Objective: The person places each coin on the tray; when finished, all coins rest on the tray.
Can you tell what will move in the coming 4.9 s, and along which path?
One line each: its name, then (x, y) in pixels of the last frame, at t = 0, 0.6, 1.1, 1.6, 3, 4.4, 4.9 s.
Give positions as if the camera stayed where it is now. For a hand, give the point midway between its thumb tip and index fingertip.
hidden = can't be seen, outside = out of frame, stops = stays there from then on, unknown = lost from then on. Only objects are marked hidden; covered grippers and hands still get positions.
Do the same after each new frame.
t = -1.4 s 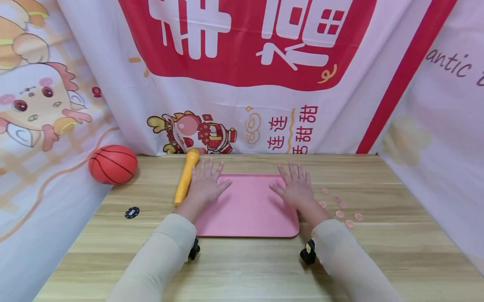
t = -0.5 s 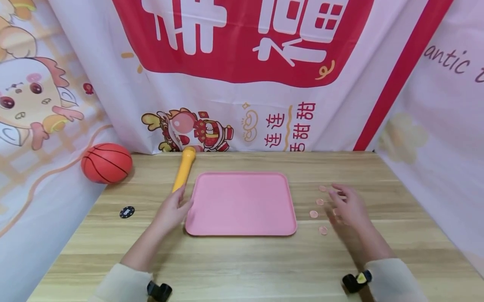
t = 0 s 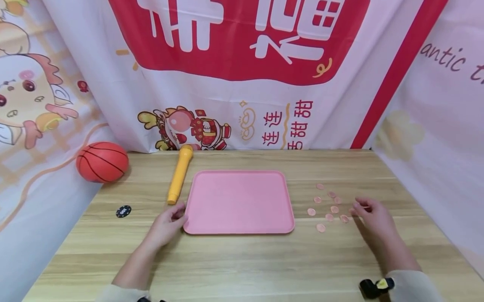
pink coin: (352, 211) (352, 211) (349, 205) (299, 188) (219, 189) stops
right hand: (348, 202) (346, 210) (341, 203) (293, 186) (214, 189) (289, 190) (321, 200)

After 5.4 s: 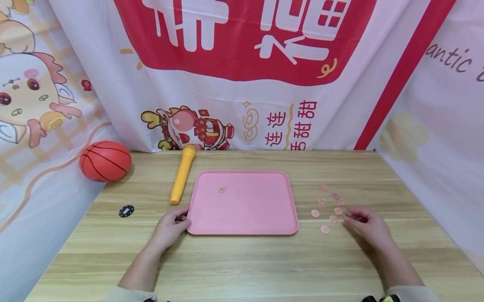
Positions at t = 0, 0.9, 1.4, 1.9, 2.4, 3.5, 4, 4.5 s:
pink coin: hidden (349, 219) (338, 208) (303, 193) (268, 184) (231, 189) stops
right hand: (340, 213) (343, 219) (331, 203) (299, 190) (265, 184) (227, 189) (227, 189) (239, 186)

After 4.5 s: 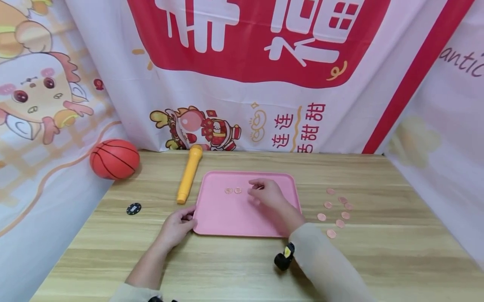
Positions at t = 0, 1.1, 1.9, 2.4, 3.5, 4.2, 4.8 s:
pink coin: (331, 233) (331, 233) (331, 233) (333, 232) (288, 194) (253, 188) (247, 190)
right hand: (246, 187) (311, 209) (323, 231) (326, 233) (284, 194) (248, 189) (242, 190)

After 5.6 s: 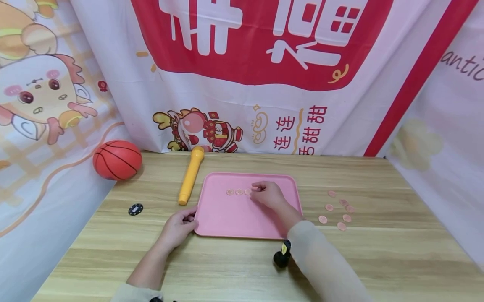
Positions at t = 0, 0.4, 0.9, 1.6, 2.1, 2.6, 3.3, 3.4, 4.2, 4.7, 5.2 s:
pink coin: (323, 219) (323, 219) (323, 219) (323, 219) (322, 219) (320, 216) (281, 190) (277, 189) (256, 191) stops
right hand: (248, 189) (266, 191) (295, 197) (315, 214) (317, 219) (313, 214) (276, 190) (271, 189) (252, 190) (253, 191) (267, 189)

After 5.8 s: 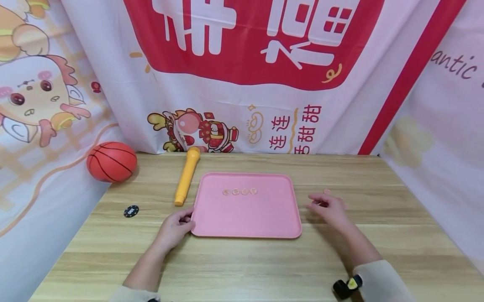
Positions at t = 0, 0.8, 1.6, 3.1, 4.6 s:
pink coin: (337, 223) (337, 223) (337, 223) (271, 187) (263, 190)
right hand: (305, 199) (329, 219) (331, 222) (265, 186) (273, 187)

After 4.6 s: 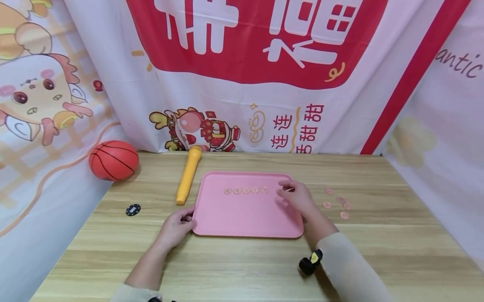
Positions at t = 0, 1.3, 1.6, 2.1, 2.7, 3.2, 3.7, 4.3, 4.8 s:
pink coin: (344, 215) hidden hidden (344, 215) (337, 213) (296, 200) (259, 198) (230, 199) (226, 202)
right hand: (275, 187) (334, 205) (338, 210) (338, 213) (330, 210) (291, 200) (256, 198) (225, 199) (221, 202)

